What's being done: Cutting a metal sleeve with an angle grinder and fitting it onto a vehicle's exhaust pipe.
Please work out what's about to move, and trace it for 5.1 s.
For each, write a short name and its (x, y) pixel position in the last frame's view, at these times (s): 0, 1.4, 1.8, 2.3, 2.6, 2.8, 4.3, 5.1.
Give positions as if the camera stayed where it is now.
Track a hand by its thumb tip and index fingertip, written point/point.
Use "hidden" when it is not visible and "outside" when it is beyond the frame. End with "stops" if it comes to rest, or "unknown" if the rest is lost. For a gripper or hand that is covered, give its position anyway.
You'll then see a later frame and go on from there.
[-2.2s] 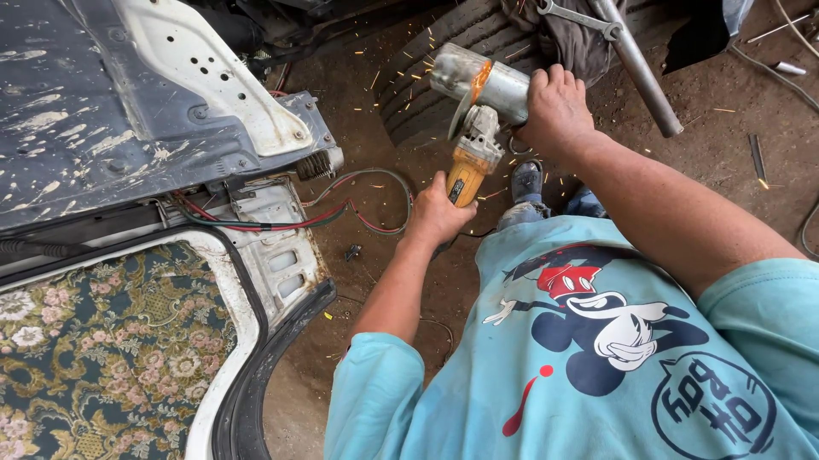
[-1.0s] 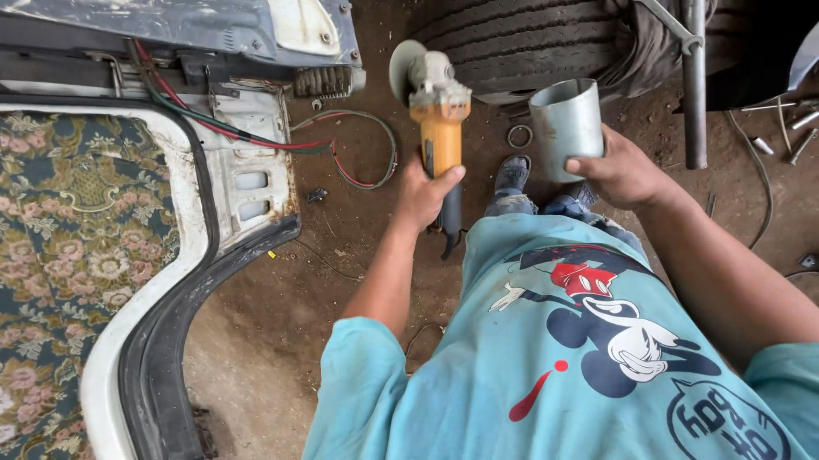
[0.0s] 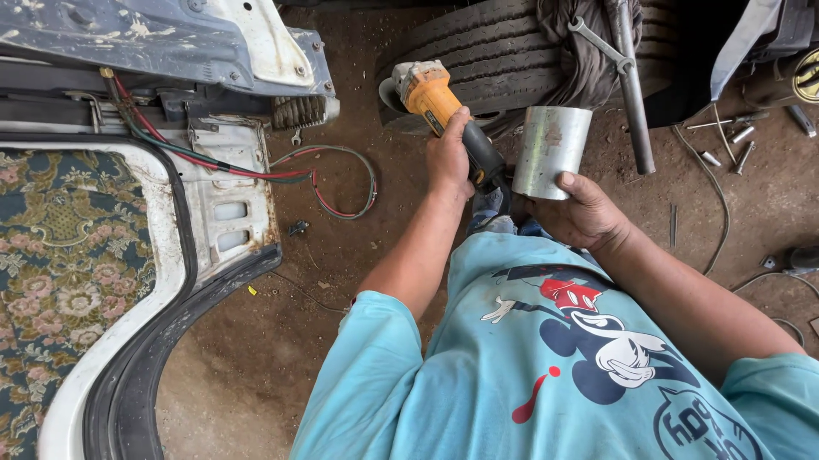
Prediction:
orange angle grinder: (439, 111) (431, 180) (422, 215) (396, 225) (359, 213) (336, 198) outside hidden
silver metal sleeve: (552, 152) (542, 172) (519, 195) (494, 196) (456, 174) (424, 160) hidden (698, 264)
left hand: (463, 109)/(470, 120) (452, 172)/(452, 174) (442, 207)/(441, 208) (416, 219)/(414, 213) (378, 204)/(373, 200) (354, 190)/(352, 188) (161, 24)/(120, 13) unknown
right hand: (565, 176)/(520, 160) (561, 191)/(522, 187) (535, 206)/(510, 207) (510, 207)/(489, 210) (470, 176)/(455, 184) (437, 163)/(426, 176) unknown

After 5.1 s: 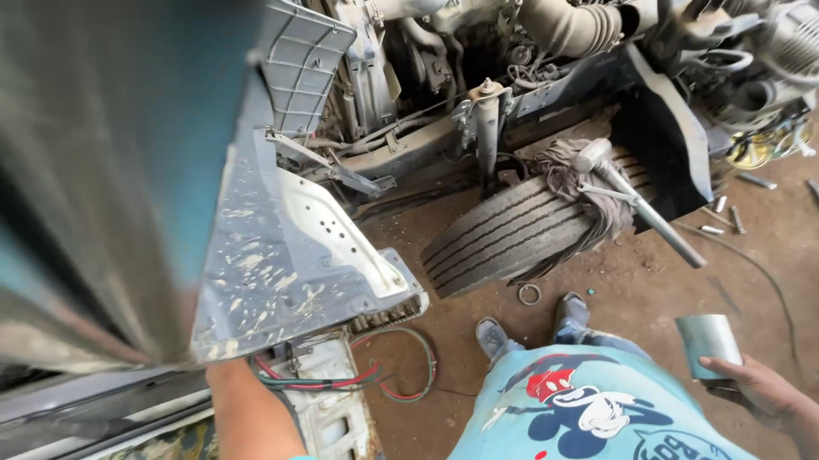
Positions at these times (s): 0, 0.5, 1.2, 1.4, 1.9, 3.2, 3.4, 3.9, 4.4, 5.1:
silver metal sleeve: (709, 346) (721, 406) (750, 394) (765, 375) (788, 332) outside outside outside (680, 80) (661, 82)
curved rusty exhaust pipe: hidden hidden hidden hidden hidden (628, 85) (628, 85) (628, 85) (593, 86) (596, 70)
right hand: (702, 361)/(706, 359) (713, 418)/(712, 416) (750, 410)/(733, 395) (768, 396)/(746, 373) (783, 369)/(771, 325) outside outside outside (679, 99)/(678, 90) (658, 89)/(658, 90)

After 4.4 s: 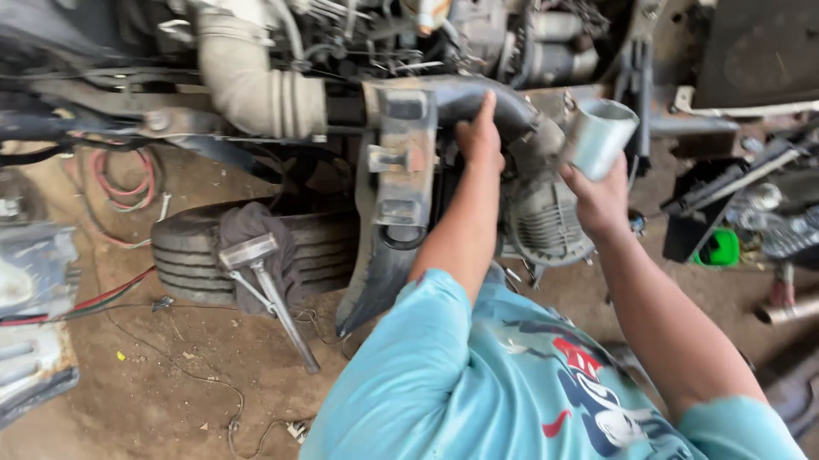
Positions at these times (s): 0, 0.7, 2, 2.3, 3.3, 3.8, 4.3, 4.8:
silver metal sleeve: (598, 138) (584, 117) (585, 126) (588, 118) (609, 128) (721, 189) outside outside
curved rusty exhaust pipe: (450, 97) (469, 69) (470, 63) (469, 57) (473, 49) (562, 98) outside outside
left hand: (491, 97)/(482, 112) (502, 69)/(491, 80) (494, 64)/(469, 73) (491, 59)/(464, 78) (483, 58)/(476, 62) (556, 121)/(544, 96) outside/(607, 394) outside
right hand: (567, 173)/(592, 147) (559, 136)/(584, 121) (553, 148)/(581, 127) (550, 149)/(584, 126) (588, 145)/(605, 128) (722, 221)/(690, 182) outside/(800, 418) outside

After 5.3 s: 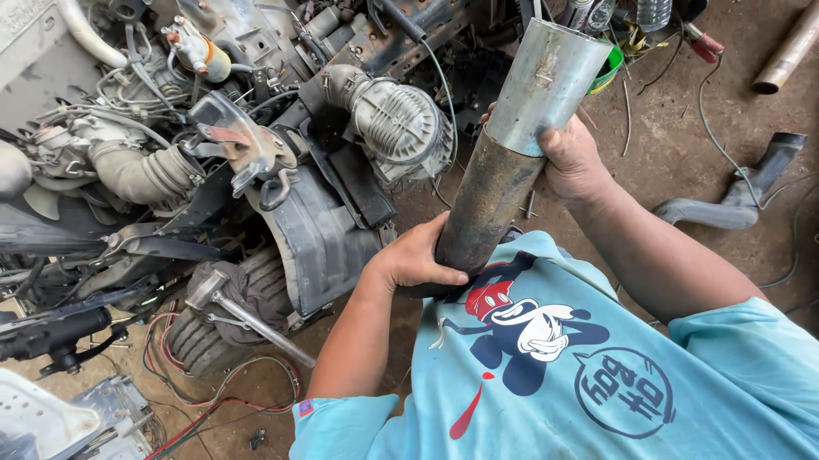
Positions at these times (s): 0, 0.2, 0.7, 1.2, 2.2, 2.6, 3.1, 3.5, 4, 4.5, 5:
silver metal sleeve: (546, 87) (533, 92) (516, 85) (578, 29) (598, 33) (592, 40) (585, 62) (587, 61) (573, 53) (566, 44) (604, 42)
curved rusty exhaust pipe: (486, 208) (476, 206) (466, 206) (497, 174) (509, 174) (505, 176) (497, 187) (492, 188) (492, 184) (486, 180) (508, 174)
left hand: (464, 282)/(471, 216) (449, 281)/(459, 212) (441, 277)/(459, 208) (469, 249)/(479, 175) (487, 249)/(493, 176) (486, 247)/(491, 171) (495, 241)/(490, 164) (493, 237)/(490, 160) (495, 236)/(502, 165) (488, 234)/(498, 168) (490, 237)/(501, 158)
right hand: (555, 133)/(508, 98) (532, 142)/(495, 104) (515, 134)/(482, 95) (571, 82)/(540, 40) (583, 96)/(547, 48) (578, 108)/(547, 50) (563, 150)/(534, 65) (566, 163)/(534, 64) (596, 124)/(547, 52) (600, 122)/(563, 15) (613, 119)/(547, 52)

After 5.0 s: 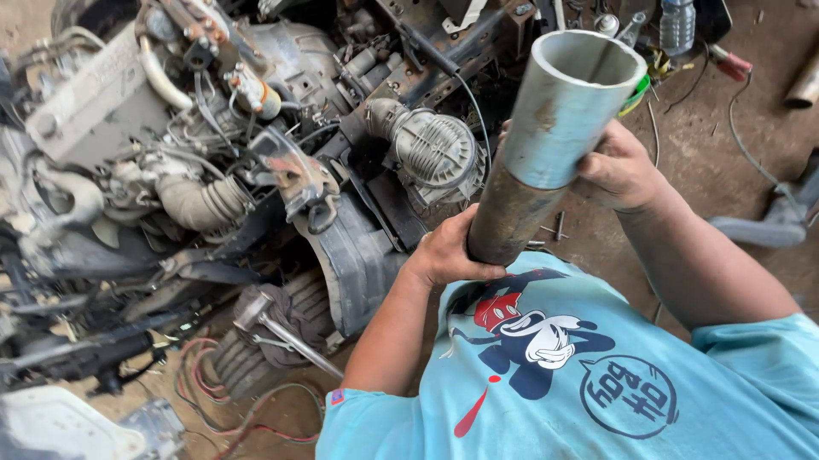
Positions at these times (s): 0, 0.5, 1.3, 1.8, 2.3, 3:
silver metal sleeve: (568, 110) (565, 106) (554, 101) (535, 98) (520, 102) (538, 85)
curved rusty exhaust pipe: (509, 217) (509, 212) (505, 210) (498, 206) (493, 209) (500, 192)
left hand: (500, 276)/(501, 204) (496, 278)/(498, 209) (496, 274)/(493, 205) (489, 273)/(486, 205) (487, 274)/(480, 206) (488, 263)/(484, 199)
right hand: (585, 171)/(524, 119) (583, 165)/(526, 114) (579, 156)/(517, 106) (559, 152)/(501, 110) (544, 151)/(491, 110) (538, 163)/(501, 112)

